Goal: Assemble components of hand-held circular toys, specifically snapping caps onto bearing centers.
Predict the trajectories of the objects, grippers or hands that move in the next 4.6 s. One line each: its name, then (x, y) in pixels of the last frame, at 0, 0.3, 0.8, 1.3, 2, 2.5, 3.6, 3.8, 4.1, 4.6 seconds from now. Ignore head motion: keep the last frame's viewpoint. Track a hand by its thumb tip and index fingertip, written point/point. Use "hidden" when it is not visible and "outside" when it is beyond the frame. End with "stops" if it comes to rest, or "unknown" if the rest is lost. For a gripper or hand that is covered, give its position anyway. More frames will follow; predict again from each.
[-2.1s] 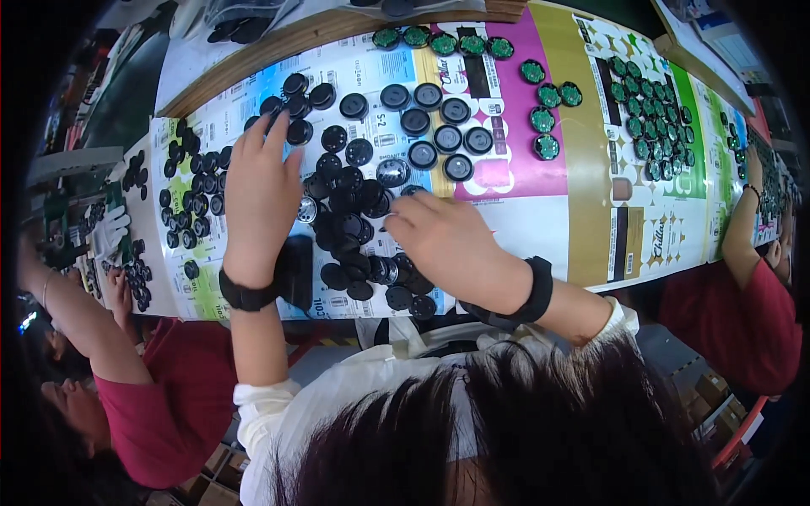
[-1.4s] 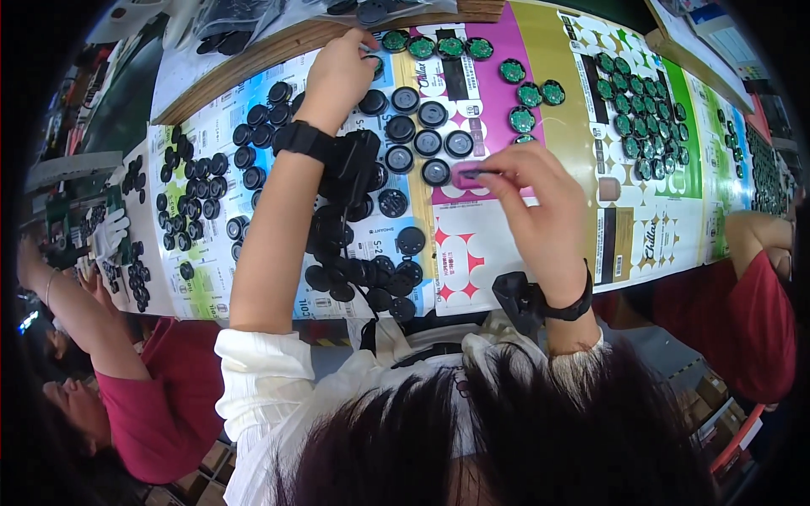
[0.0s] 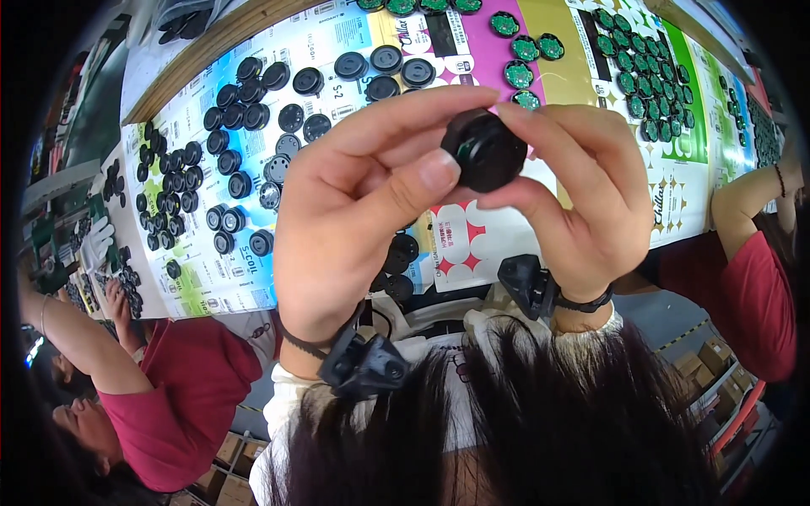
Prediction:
round toy base with green circuit board: (471, 143) (467, 156) (443, 150) (422, 140) (281, 45) hidden (283, 49) stops
black round cap: (491, 154) (485, 168) (455, 156) (421, 138) (280, 45) hidden (283, 49) stops
round toy base with green circuit board: (370, 3) (370, 3) (370, 3) (370, 3) (373, 35) (379, 44) (424, 158) (435, 182) (414, 197) (415, 194)
black round cap: (400, 212) (400, 212) (400, 212) (400, 212) (400, 212) (398, 215) (473, 163) (478, 173) (456, 196) (448, 195)
left hand: (457, 161)/(457, 94) (440, 178)/(463, 102) (454, 185)/(446, 122) (405, 146)/(425, 112) (289, 64)/(297, 33) (358, 40)/(345, 21) (442, 168)/(443, 114) (433, 186)/(446, 123) (403, 189)/(435, 112) (408, 208)/(442, 120)
right hand: (489, 185)/(510, 103) (476, 225)/(504, 124) (463, 198)/(472, 124) (446, 156)/(429, 97) (402, 90)/(376, 48) (413, 222)/(395, 196) (477, 195)/(488, 123) (474, 212)/(491, 127) (458, 246)/(473, 149) (452, 239)/(462, 144)

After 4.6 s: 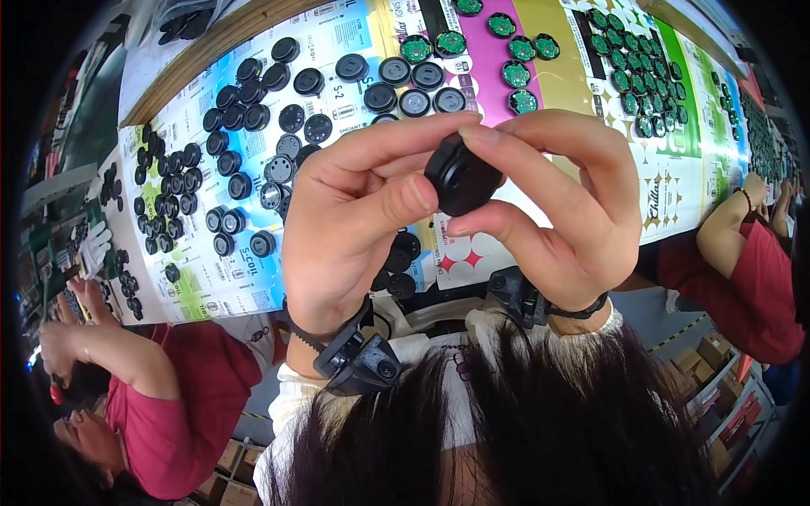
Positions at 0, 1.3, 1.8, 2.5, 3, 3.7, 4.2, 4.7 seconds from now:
round toy base with green circuit board: (451, 168) (324, 17) (318, 32) stops
black round cap: (470, 178) (324, 17) (318, 32) stops
round toy base with green circuit board: (416, 48) (416, 48) (420, 44) (518, 118) (521, 157) (517, 173) (520, 175) (527, 175)
black round cap: hidden (398, 255) (411, 211) (518, 137) (531, 161) (530, 185) (529, 185) (535, 187)
left hand: (427, 194)/(452, 115) (316, 36)/(332, 14) (423, 45)/(418, 34) (492, 133)/(508, 96) (468, 155)/(485, 95) (473, 175)/(487, 116) (477, 177)/(489, 119) (489, 184)/(498, 126)
right hand: (461, 230)/(475, 135) (404, 264)/(404, 241) (431, 230)/(428, 212) (531, 142)/(535, 107) (508, 203)/(537, 116) (500, 240)/(536, 132) (503, 242)/(531, 133) (500, 248)/(538, 135)

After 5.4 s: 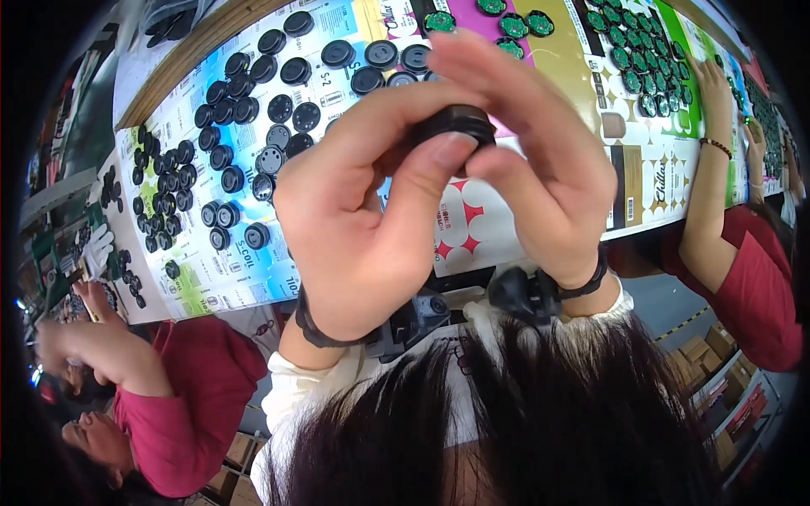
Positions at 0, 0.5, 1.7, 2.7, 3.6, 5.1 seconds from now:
round toy base with green circuit board: (453, 126) (444, 70) (358, 9) stops
black round cap: (456, 134) (442, 73) (352, 12) (352, 12) (352, 12) hidden
round toy base with green circuit board: (439, 23) (439, 23) (496, 60) (480, 98) (497, 121) hidden
black round cap: hidden (415, 189) (541, 105) (510, 116) (515, 134) hidden
left hand: (436, 140)/(452, 93) (432, 70)/(453, 53) (506, 61)/(505, 33) (450, 90)/(471, 42) (462, 141)/(488, 69) (414, 2)/outside
right hand: (454, 156)/(466, 56) (437, 116)/(445, 43) (545, 115)/(549, 72) (506, 159)/(519, 84) (483, 185)/(530, 84) (405, 278)/(392, 268)

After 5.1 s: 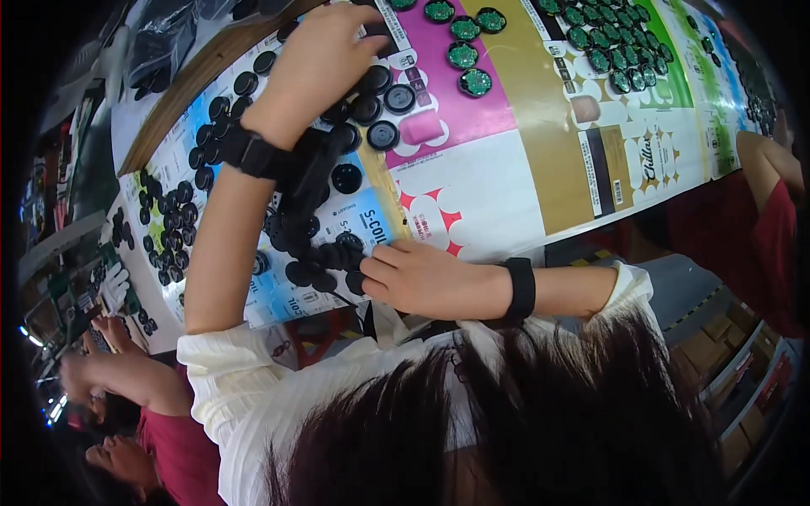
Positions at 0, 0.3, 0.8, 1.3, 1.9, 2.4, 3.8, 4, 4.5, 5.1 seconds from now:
round toy base with green circuit board: (462, 54) (464, 53) (388, 39) (386, 217) (386, 176) (394, 193) (305, 214) (212, 282) (217, 280) (224, 277)
black round cap: (358, 281) (356, 279) (381, 253) (443, 193) (437, 159) (444, 182) (310, 213) (212, 283) hidden hidden
black round cap: hidden hidden hidden hidden hidden hidden hidden hidden (300, 213) (496, 167)
left hand: (364, 23)/(375, 4) (465, 50)/(444, 40) (426, 49)/(418, 39) (400, 198)/(411, 149) (394, 173)/(398, 126) (354, 178)/(400, 121) (300, 218)/(310, 191) (209, 284)/(201, 263) (227, 252)/(199, 227) (475, 73)/(474, 59)
right hand: (397, 290)/(383, 281) (396, 293)/(381, 287) (420, 275)/(398, 265) (473, 189)/(464, 154) (456, 174)/(448, 126) (447, 209)/(445, 135) (332, 219)/(298, 178) (308, 225)/(284, 209) (315, 214)/(303, 203) (509, 186)/(494, 163)

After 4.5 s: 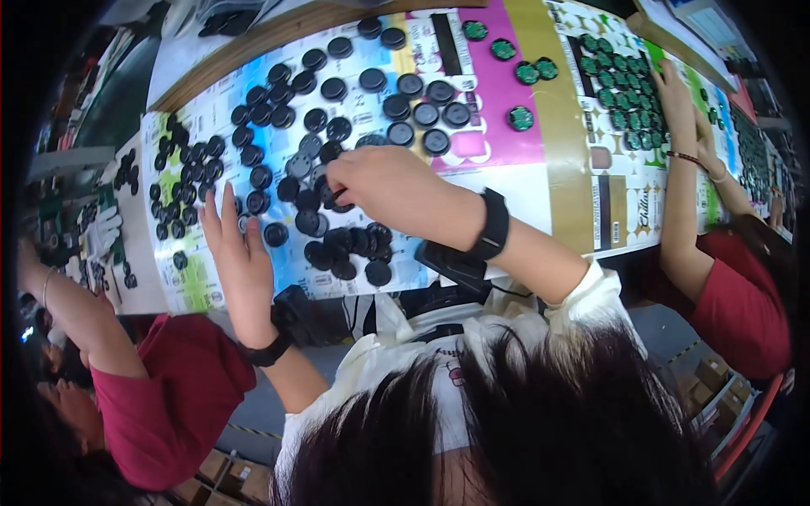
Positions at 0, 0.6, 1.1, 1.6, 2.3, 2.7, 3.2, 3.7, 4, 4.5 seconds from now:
round toy base with green circuit board: (520, 119) (515, 120) (511, 109) (506, 158) (522, 176) (529, 177) (540, 182) (542, 192) (540, 197) (532, 194)
black round cap: (337, 197) (517, 194) (514, 188) (540, 169) (559, 258) (569, 271) (570, 273) (617, 264) (624, 280) (608, 298)
left hand: (248, 219)/(228, 186) (515, 111)/(516, 98) (514, 117)/(518, 108) (494, 140)/(511, 130) (529, 180)/(523, 134) (538, 179)/(538, 146) (547, 185)/(550, 145) (562, 213)/(551, 155) (562, 214)/(549, 158) (562, 204)/(544, 143)
right hand: (349, 202)/(342, 188) (525, 213)/(518, 189) (517, 205)/(517, 173) (538, 196)/(548, 157) (530, 288)/(574, 205) (544, 302)/(587, 209) (541, 299)/(591, 214) (564, 311)/(613, 201) (594, 328)/(652, 190) (564, 361)/(565, 199)

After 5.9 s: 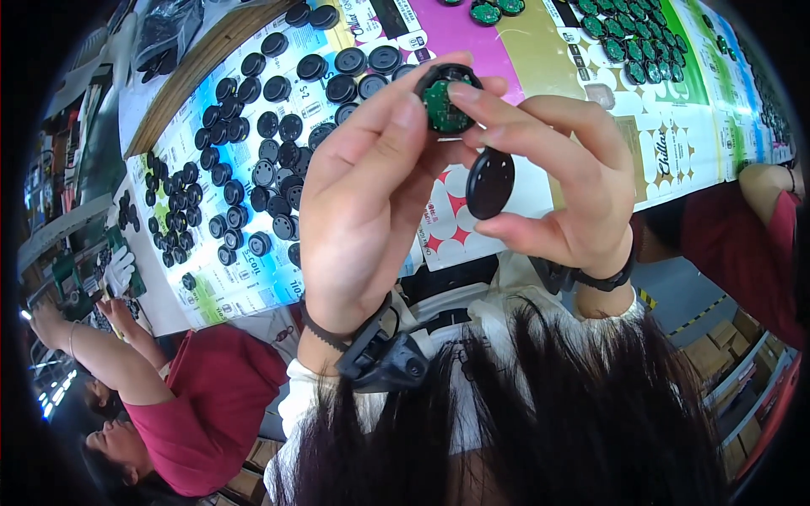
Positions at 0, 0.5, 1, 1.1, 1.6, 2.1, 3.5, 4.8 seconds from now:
round toy base with green circuit board: (448, 99) (450, 146) (465, 170) (461, 171) (451, 184) (448, 174) (212, 118) hidden
black round cap: (490, 182) (504, 228) (493, 185) (491, 184) (472, 195) (462, 180) (212, 118) hidden
round toy base with green circuit board: hidden outside outside outside outside outside outside (497, 95)
black round cap: hidden hidden hidden hidden hidden hidden (317, 236) (524, 102)
left hand: (401, 92)/(447, 61) (423, 154)/(439, 77) (459, 228)/(456, 93) (458, 224)/(454, 91) (435, 236)/(452, 102) (447, 203)/(430, 110) (227, 143)/(217, 111) (512, 105)/(513, 68)
right hand: (475, 229)/(491, 122) (488, 276)/(499, 142) (483, 227)/(521, 118) (482, 223)/(516, 114) (476, 223)/(486, 126) (472, 206)/(469, 128) (340, 245)/(321, 228) (554, 121)/(543, 78)

